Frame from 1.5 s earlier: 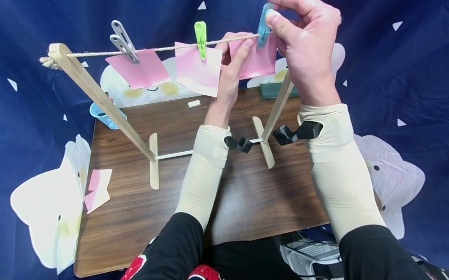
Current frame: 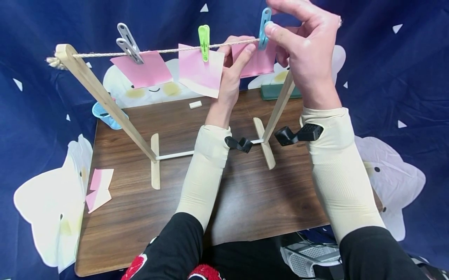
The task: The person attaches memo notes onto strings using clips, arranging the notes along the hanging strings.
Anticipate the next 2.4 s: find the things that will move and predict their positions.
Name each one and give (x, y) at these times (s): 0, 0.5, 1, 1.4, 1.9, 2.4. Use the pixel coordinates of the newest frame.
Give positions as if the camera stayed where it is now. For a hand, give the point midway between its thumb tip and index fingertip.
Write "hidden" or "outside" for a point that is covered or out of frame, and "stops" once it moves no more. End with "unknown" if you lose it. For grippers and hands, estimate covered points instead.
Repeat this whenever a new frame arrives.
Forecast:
left hand: (258, 45) (255, 50) (255, 58) (251, 68) (236, 72) (218, 95)
right hand: (272, 18) (273, 19) (273, 17) (279, 15) (296, 12) (303, 30)

